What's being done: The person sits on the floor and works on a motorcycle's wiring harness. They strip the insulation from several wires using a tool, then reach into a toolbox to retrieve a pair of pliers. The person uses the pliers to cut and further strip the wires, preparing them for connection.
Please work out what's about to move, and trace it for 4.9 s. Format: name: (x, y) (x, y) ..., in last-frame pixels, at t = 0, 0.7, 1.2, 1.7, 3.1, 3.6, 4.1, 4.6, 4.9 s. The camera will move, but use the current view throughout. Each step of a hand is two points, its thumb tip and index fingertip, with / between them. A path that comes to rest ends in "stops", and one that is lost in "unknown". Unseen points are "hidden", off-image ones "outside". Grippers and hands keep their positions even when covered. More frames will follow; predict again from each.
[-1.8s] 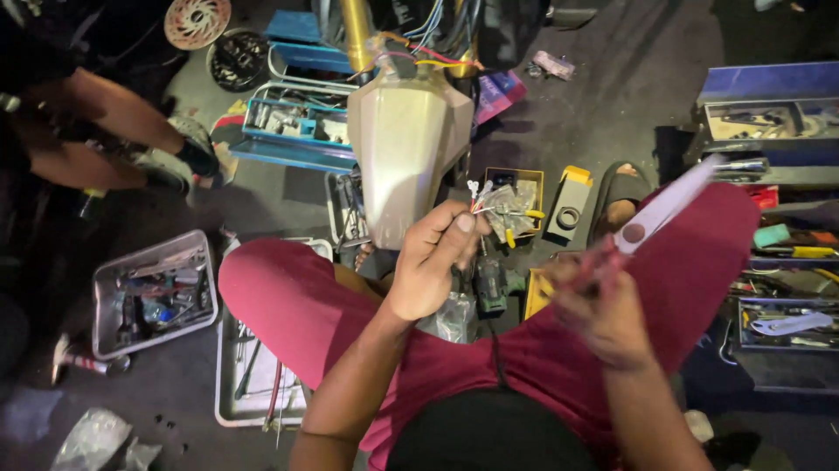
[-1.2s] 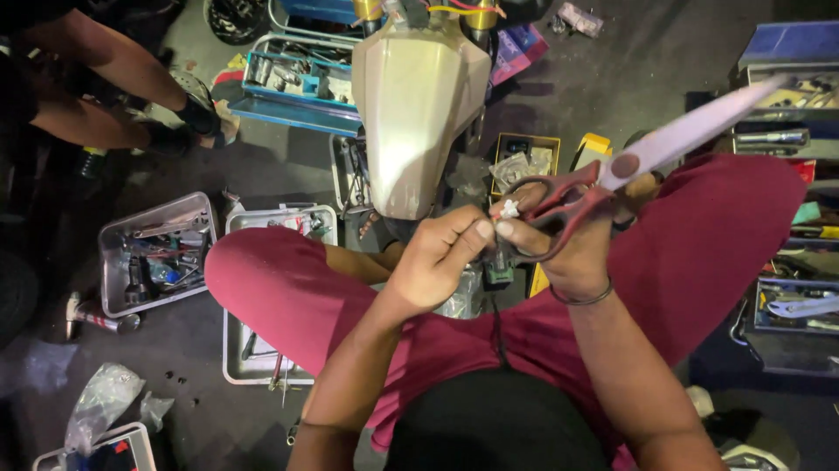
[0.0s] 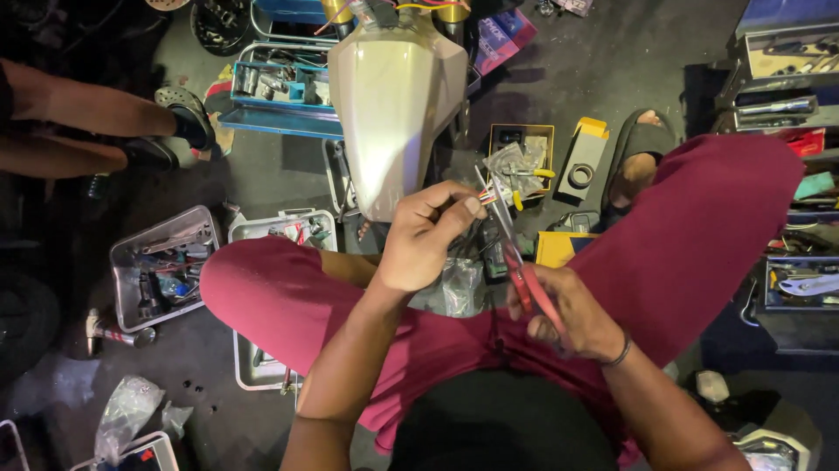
red-handled scissors: (511, 249) (536, 250) (695, 238) (787, 231) hidden (551, 208) stops
black cable with red and white wires: (472, 205) (510, 206) (704, 163) (746, 140) (470, 205) (471, 191) (492, 184) (530, 134) (539, 136)
black switch with yellow-tagged cable: hidden hidden hidden hidden hidden (555, 156) (592, 173) (645, 147) (554, 174)
left hand: (473, 200)/(486, 207) (521, 204)/(529, 214) (715, 170)/(713, 183) (763, 143)/(720, 177) (467, 210)/(476, 207) (481, 202)/(477, 196) (524, 204)/(504, 190) (523, 163)/(525, 157) (525, 164)/(530, 154)
right hand: (520, 336)/(512, 306) (525, 309)/(525, 305) (629, 266)/(616, 285) (715, 251)/(697, 245) (541, 179)/(540, 176) (559, 165)/(556, 174) (541, 183)/(545, 168) (595, 142)/(580, 141) (548, 176)/(542, 178)

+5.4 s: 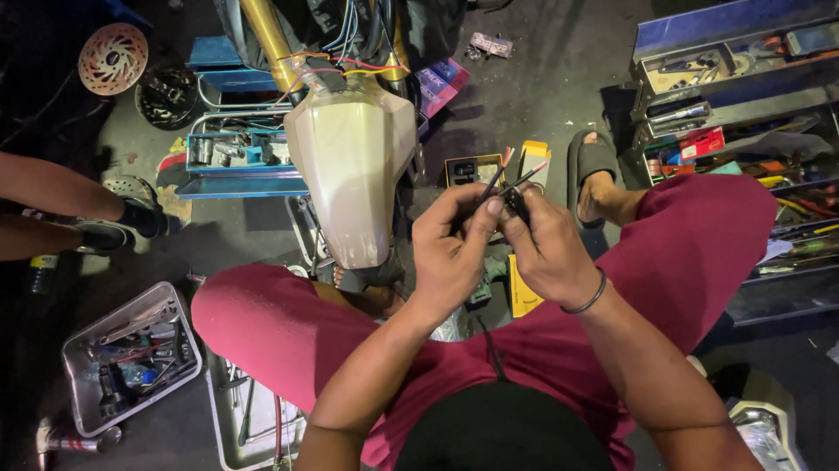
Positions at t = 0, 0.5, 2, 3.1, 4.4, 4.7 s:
black cable with red and white wires: (494, 181) (498, 182) (451, 161) (514, 172) stops
black switch with yellow-tagged cable: (515, 203) (514, 200) (661, 140) (606, 146) (522, 189) (517, 187)
left hand: (484, 200)/(492, 191) (495, 197)/(497, 192) (460, 177)/(462, 186) (512, 190)/(526, 208) (499, 183)/(500, 175) (492, 182)/(501, 172)
right hand: (512, 206)/(505, 219) (508, 203)/(503, 213) (623, 134)/(615, 130) (570, 146)/(553, 150) (523, 193)/(516, 186) (519, 192)/(511, 186)

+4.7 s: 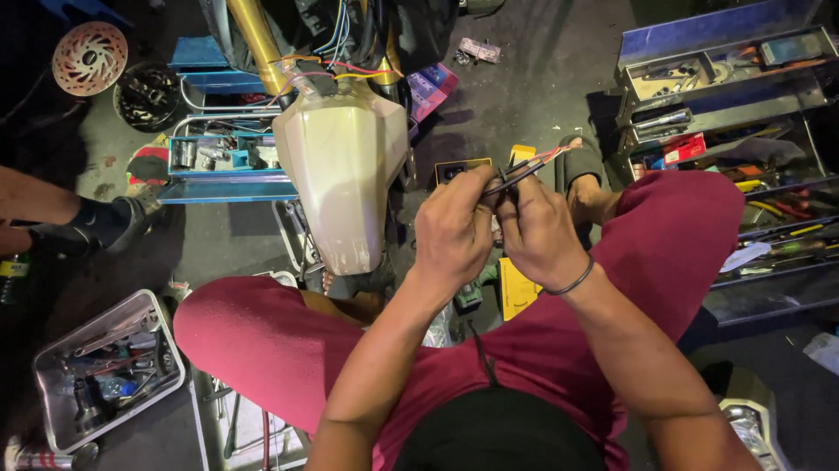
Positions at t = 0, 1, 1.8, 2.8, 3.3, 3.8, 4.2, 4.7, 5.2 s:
black cable with red and white wires: (514, 179) (499, 238) (443, 182) (405, 211) (409, 215) (415, 212) (412, 213) (422, 206) (454, 232)
black switch with yellow-tagged cable: (511, 192) (515, 207) (538, 184) (461, 214) (449, 215) (448, 218) (450, 217) (453, 211) (478, 237)
left hand: (488, 188)/(498, 179) (502, 195)/(471, 221) (457, 211)/(441, 220) (406, 214)/(430, 220) (411, 224)/(421, 244) (415, 225)/(420, 238) (423, 222)/(424, 215) (428, 216)/(430, 213) (452, 235)/(428, 257)
right hand: (513, 198)/(505, 191) (501, 210)/(495, 207) (504, 187)/(497, 176) (450, 217)/(440, 212) (444, 219)/(436, 213) (442, 220)/(436, 212) (447, 221)/(440, 217) (447, 217)/(445, 215) (473, 242)/(461, 234)

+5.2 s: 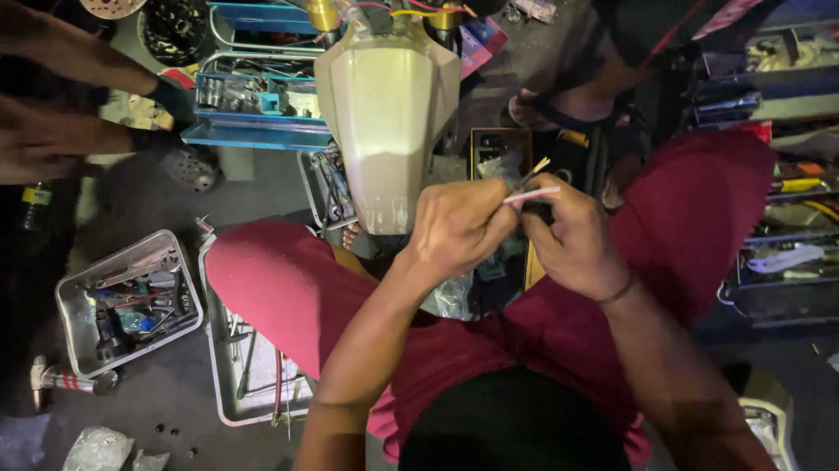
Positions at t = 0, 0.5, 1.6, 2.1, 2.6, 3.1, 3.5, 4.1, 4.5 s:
black cable with red and white wires: (516, 198) (519, 211) (487, 184) (488, 181) (494, 192) (503, 196) (504, 183) (477, 195) (511, 210)
black switch with yellow-tagged cable: (532, 207) (738, 167) (522, 207) (514, 201) (514, 196) (517, 204) (517, 195) (487, 202) (518, 233)
left hand: (515, 201)/(483, 223) (524, 199)/(498, 229) (507, 200)/(512, 199) (503, 200)/(503, 198) (499, 193)/(508, 190) (500, 200)/(502, 203) (497, 189)/(497, 195) (487, 199)/(491, 201) (520, 213)/(519, 208)
right hand: (525, 212)/(515, 202) (745, 180)/(707, 176) (516, 209)/(511, 201) (511, 209)/(510, 200) (508, 203)/(507, 198) (512, 216)/(509, 203) (507, 203)/(505, 197) (541, 181)/(541, 189) (501, 233)/(499, 245)

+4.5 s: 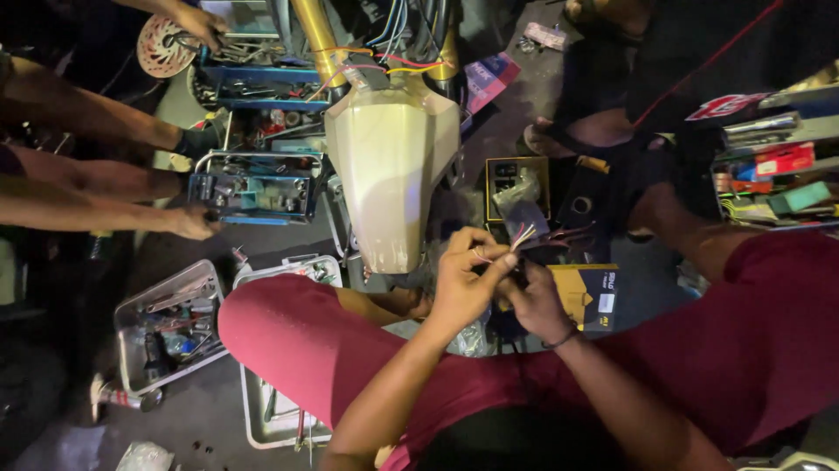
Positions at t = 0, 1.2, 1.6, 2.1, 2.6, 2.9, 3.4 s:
black cable with red and white wires: (509, 253) (549, 286) (554, 278) (557, 260) (601, 235) (604, 208) (580, 204)
black switch with yellow-tagged cable: (519, 273) (579, 296) (586, 293) (590, 275) (637, 248) (643, 218) (615, 214)
left hand: (513, 258)/(513, 253) outside (556, 61)/(534, 25) (374, 316)/(404, 298) (317, 340)/(368, 320) (309, 323)/(358, 313) (262, 294)/(304, 291)
right hand: (502, 273)/(500, 285) (560, 295)/(547, 303) (564, 287)/(552, 291) (571, 272)/(558, 281) (611, 248)/(599, 251) (619, 221)/(606, 220) (592, 217)/(585, 225)

